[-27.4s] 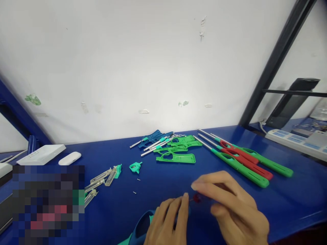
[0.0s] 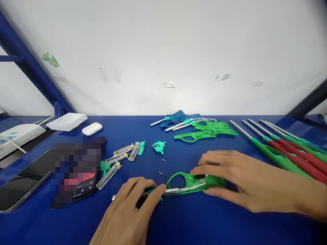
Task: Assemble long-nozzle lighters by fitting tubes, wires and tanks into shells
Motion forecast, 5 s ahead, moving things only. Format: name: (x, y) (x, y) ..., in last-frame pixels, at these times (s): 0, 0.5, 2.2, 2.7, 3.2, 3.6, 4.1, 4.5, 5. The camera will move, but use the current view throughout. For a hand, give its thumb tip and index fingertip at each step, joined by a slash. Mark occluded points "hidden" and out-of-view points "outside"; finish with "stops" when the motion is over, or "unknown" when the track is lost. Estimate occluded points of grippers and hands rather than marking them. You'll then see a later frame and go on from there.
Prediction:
green lighter shell half: (193, 183) (192, 180) (185, 167) stops
green lighter shell half: (197, 136) (197, 136) (202, 147) (222, 187) (194, 186) (197, 186) (194, 187) stops
left hand: (144, 198)/(165, 185) (143, 199)/(158, 183) unknown
right hand: (204, 188)/(189, 176) (200, 185)/(189, 175) (201, 149)/(189, 146) (225, 190)/(215, 194) (207, 207)/(185, 189) (206, 190)/(192, 178) (209, 187)/(192, 181) (208, 184)/(195, 184) (200, 189)/(195, 192)

